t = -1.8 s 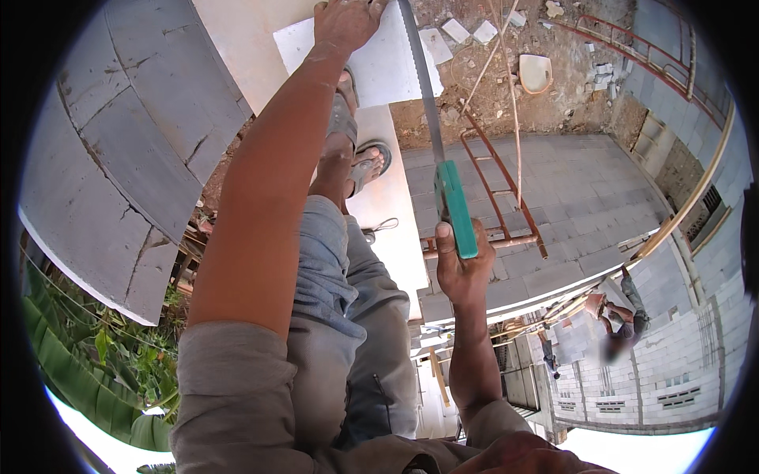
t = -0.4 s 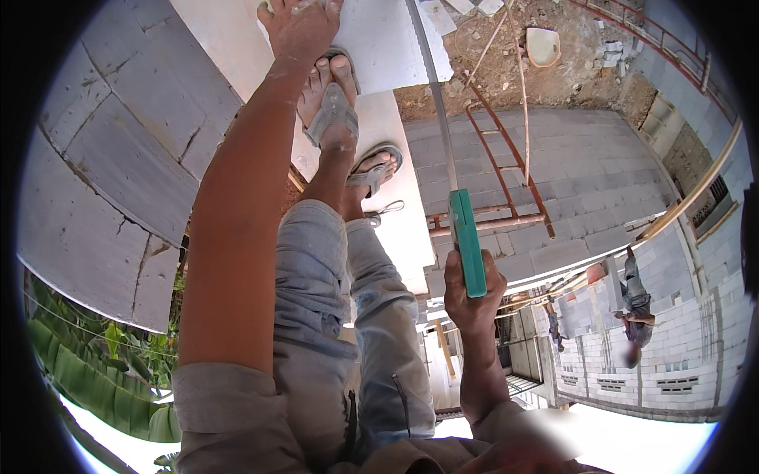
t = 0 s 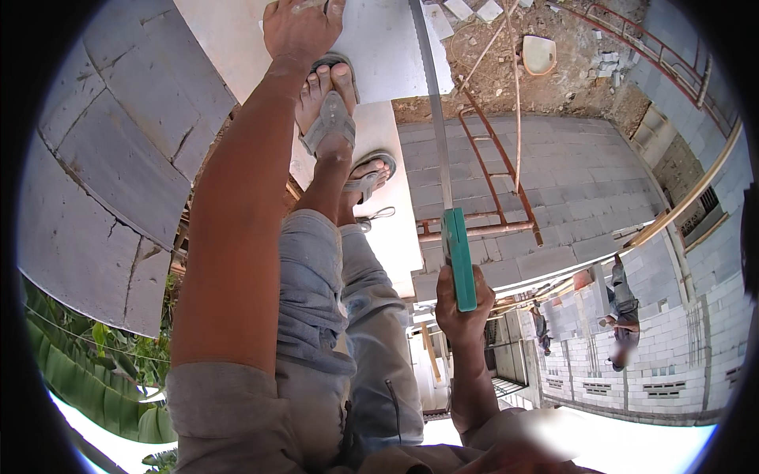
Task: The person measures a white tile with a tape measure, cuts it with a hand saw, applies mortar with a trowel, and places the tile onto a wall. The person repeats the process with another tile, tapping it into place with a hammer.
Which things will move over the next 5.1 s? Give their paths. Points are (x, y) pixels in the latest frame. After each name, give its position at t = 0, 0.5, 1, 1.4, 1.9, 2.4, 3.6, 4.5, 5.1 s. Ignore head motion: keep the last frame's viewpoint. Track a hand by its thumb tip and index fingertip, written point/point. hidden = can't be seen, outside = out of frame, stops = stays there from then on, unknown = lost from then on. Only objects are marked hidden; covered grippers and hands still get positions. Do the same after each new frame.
hand saw with green handle: (445, 178) (448, 184) (447, 165) (448, 188) (440, 118) (439, 86) (437, 153) (435, 136) (444, 195)
right hand: (438, 252)/(450, 259) (440, 263)/(448, 264) (442, 239)/(448, 239) (436, 286)/(455, 278) (435, 224)/(466, 196) (440, 171)/(468, 143) (435, 239)/(460, 213) (430, 199)/(456, 171) (444, 271)/(464, 248)

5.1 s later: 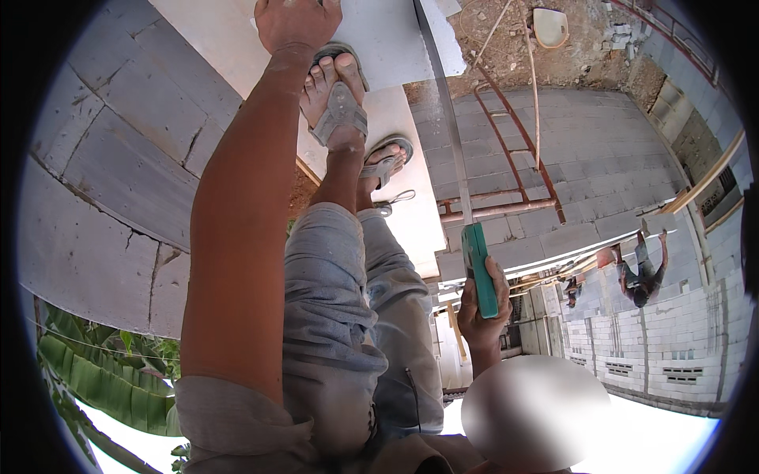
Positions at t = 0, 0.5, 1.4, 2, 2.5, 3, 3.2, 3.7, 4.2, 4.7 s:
white block: (379, 38) (379, 30) (367, 35) (385, 37) (386, 36) (398, 41) (383, 45) (395, 43) (384, 42) (385, 36)
hand saw with green handle: (463, 184) (461, 177) (454, 167) (458, 122) (458, 116) (458, 91) (445, 102) (447, 86) (442, 93) (442, 73)
right hand: (465, 263)/(485, 239) (465, 264)/(484, 240) (449, 175)/(474, 142) (458, 197)/(482, 167) (463, 192)/(485, 162) (452, 163)/(473, 134) (448, 163)/(469, 135) (444, 152)/(465, 123) (444, 159)/(467, 129) (445, 126)/(464, 98)

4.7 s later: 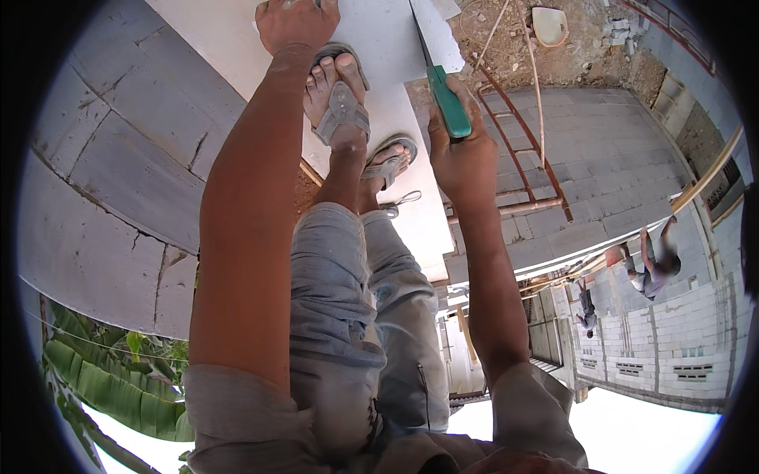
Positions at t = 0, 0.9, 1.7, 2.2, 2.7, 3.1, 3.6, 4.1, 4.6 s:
white block: (375, 38) hidden (376, 47) (374, 42) (374, 48) (369, 59) (323, 59) (277, 64) (357, 36)
hand saw with green handle: (433, 69) (435, 68) (458, 181) (458, 176) (451, 156) (451, 169) (455, 172) (447, 180) (469, 137)
right hand: (440, 121)/(458, 91) (437, 117)/(454, 88) (471, 258)/(489, 228) (467, 244)/(483, 215) (456, 220)/(470, 190) (459, 236)/(469, 211) (459, 228)/(471, 203) (457, 238)/(465, 213) (470, 186)/(483, 162)

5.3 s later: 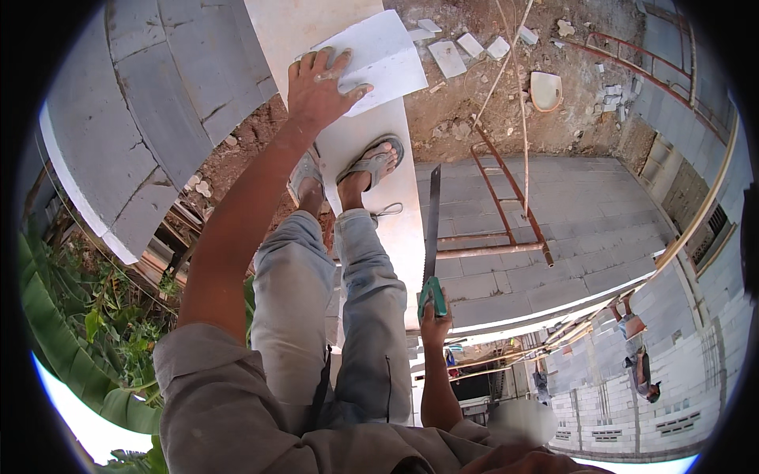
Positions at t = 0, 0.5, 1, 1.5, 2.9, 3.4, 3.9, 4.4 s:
white block: (370, 66) (388, 97) (242, 98) (238, 97) (328, 294) (513, 302) (525, 282) (509, 320)
hand saw with green handle: (432, 243) (441, 231) outside outside hidden hidden hidden hidden
mortar bucket: hidden hidden hidden hidden hidden hidden (265, 241) (305, 280)
left hand: (366, 91)/(349, 47) (388, 141)/(368, 77) (265, 136)/(212, 118) (257, 114)/(218, 128) (343, 283)/(372, 320) (513, 303)/(553, 301) (523, 288)/(563, 266) (502, 333)/(529, 310)
right hand: (429, 308)/(440, 292) (429, 292)/(440, 282) (422, 144)/(439, 113) outside unknown

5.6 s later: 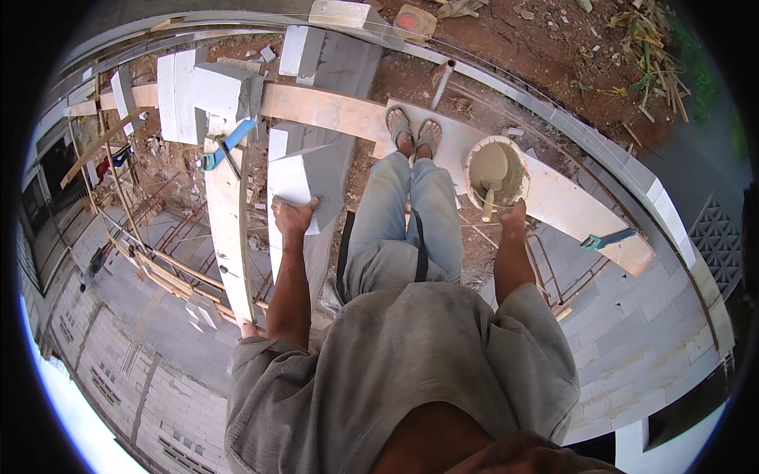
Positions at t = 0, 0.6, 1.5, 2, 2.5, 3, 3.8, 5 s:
white block: (301, 180) (374, 117) (394, 129) (394, 126) (391, 130) (392, 135) (390, 135) (395, 127)
mortar bucket: (497, 174) (476, 174) (477, 167) stops
trowel with wooden handle: (491, 180) (491, 180) (484, 187) (471, 188) (470, 188) (461, 182) (465, 185) (478, 185)
left hand: (317, 200)/(277, 198) (378, 141)/(347, 122) (409, 147)/(382, 142) (411, 147)/(384, 145) (404, 149)/(381, 148) (399, 147)/(366, 139) (398, 144)/(363, 140) (408, 148)/(373, 140)
right hand: (515, 194)/(513, 192) (490, 216)/(484, 213) (474, 201)/(483, 206) (462, 198)/(472, 198) (461, 200)/(472, 200) (452, 192)/(459, 195) (457, 199)/(466, 202) (466, 211)/(465, 212)

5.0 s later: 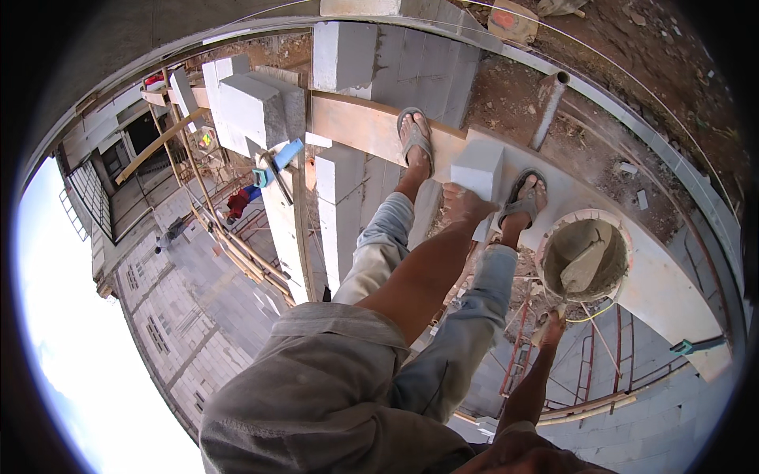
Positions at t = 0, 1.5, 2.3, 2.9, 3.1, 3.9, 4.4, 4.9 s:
white block: (477, 172) (425, 155) (454, 182) (464, 172) (465, 168) (425, 139) (431, 142) (436, 145)
trowel with wooden handle: (578, 275) outside (590, 278) (566, 276) (569, 259) outside outside outside
left hand: (491, 207)/(444, 187) (437, 177)/(431, 170) (454, 198)/(414, 179) (461, 196)/(421, 162) (469, 202)/(430, 172) (438, 163)/(405, 159) (441, 167)/(409, 162) (449, 171)/(414, 167)
right hand: (551, 309)/(550, 309) (427, 33)/(442, 3) (559, 294)/(565, 303) (541, 314)/(540, 313) (546, 306)/(549, 304) (445, 40)/(456, 12) (454, 34)/(463, 6) (450, 36)/(468, 13)

